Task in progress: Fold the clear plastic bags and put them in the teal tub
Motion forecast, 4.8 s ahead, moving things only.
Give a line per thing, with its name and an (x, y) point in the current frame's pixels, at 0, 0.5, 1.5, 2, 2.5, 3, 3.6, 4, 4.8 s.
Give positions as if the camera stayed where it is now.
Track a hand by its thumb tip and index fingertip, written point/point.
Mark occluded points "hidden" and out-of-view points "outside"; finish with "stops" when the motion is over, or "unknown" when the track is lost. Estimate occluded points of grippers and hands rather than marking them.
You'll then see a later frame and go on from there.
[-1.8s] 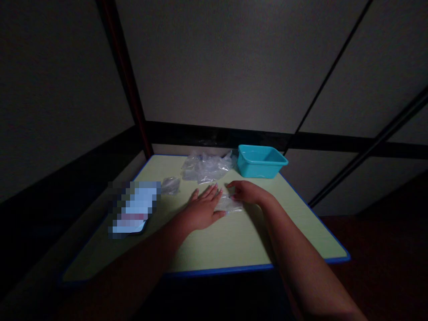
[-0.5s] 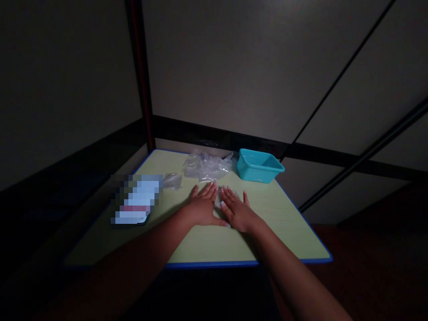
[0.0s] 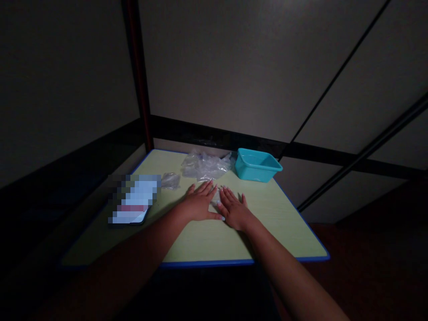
left hand: (222, 217)/(218, 187) (224, 228)/(221, 190) (224, 221)/(225, 197) (226, 219)/(222, 191) unknown

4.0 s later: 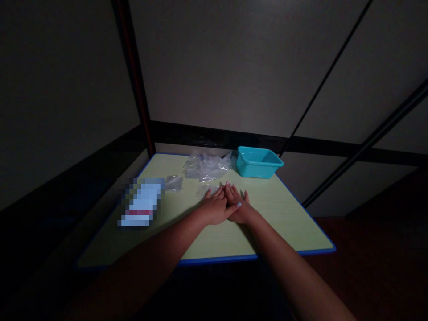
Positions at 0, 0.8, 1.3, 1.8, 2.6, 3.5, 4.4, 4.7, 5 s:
left hand: (240, 204)/(233, 189) (221, 196)/(211, 182) (218, 199)/(220, 188) (219, 199)/(220, 186) (218, 200)/(222, 190) (222, 205)/(218, 188) (224, 211)/(217, 187) stops
right hand: (223, 210)/(226, 184) (216, 209)/(227, 186) (217, 209)/(226, 189) (228, 190)/(233, 175) (226, 185)/(230, 173) (225, 190)/(228, 175) (214, 200)/(219, 176) (224, 202)/(226, 177) (222, 195)/(225, 177)

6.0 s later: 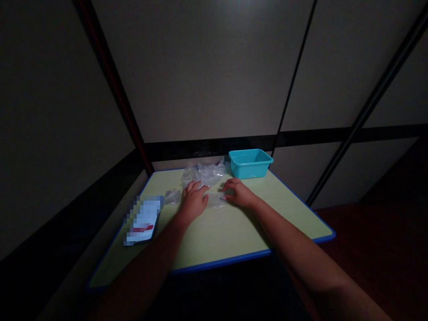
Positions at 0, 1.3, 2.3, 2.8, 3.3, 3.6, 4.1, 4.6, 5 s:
left hand: (207, 195)/(209, 189) (210, 202)/(214, 199) (214, 200)/(217, 192) (217, 205)/(220, 193) (218, 205)/(219, 194) (221, 208)/(224, 196) (220, 211)/(224, 201) stops
right hand: (224, 199)/(222, 192) (223, 202)/(219, 199) (226, 191)/(226, 191) (230, 190)/(232, 195) (226, 190)/(227, 193) (233, 181)/(231, 179) (233, 184)/(231, 186) (231, 185)/(227, 187) (226, 190)/(226, 193)

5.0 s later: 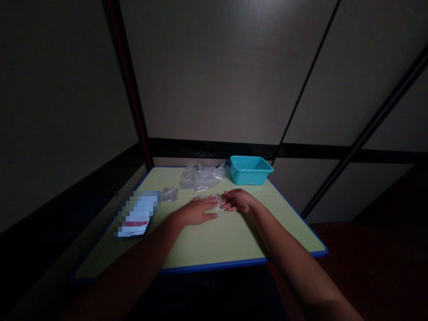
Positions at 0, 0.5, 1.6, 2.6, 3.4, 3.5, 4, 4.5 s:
folded clear plastic bag: (215, 203) (214, 203) (213, 201) (215, 195) (213, 207) (213, 207) (214, 208) (212, 215)

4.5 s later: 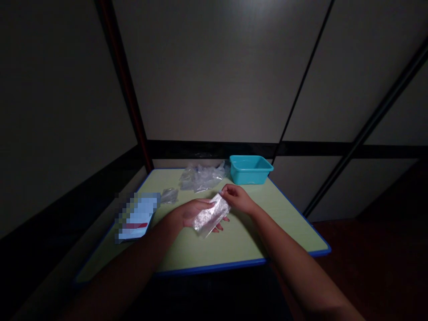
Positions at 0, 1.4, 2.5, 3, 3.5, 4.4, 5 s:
folded clear plastic bag: (212, 215) (222, 202) (229, 195) (231, 197) (240, 185) (253, 174) (252, 182)
teal plastic tub: (250, 169) (250, 169) (250, 169) (250, 169) (248, 174) (241, 186) (245, 189)
left hand: (216, 204)/(224, 208) (218, 204)/(217, 204) (209, 187)/(209, 188) (229, 161)/(228, 168) unknown
right hand: (220, 192)/(224, 196) (231, 184)/(231, 188) (238, 180)/(237, 183) (239, 180)/(237, 183) (255, 169)/(253, 175) (275, 164)/(271, 169) (268, 169)/(267, 172)

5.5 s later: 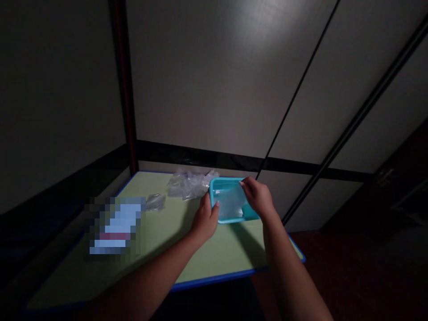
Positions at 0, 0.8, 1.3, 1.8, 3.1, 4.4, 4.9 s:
folded clear plastic bag: (231, 201) (230, 206) (229, 205) (230, 208) (229, 211) (229, 208) (229, 207)
right hand: (241, 184)/(241, 186) (239, 194)/(238, 196) (238, 194)/(237, 196) (237, 200)/(235, 195) (232, 207)/(222, 211) (238, 211)/(240, 213) (238, 207)/(237, 204)

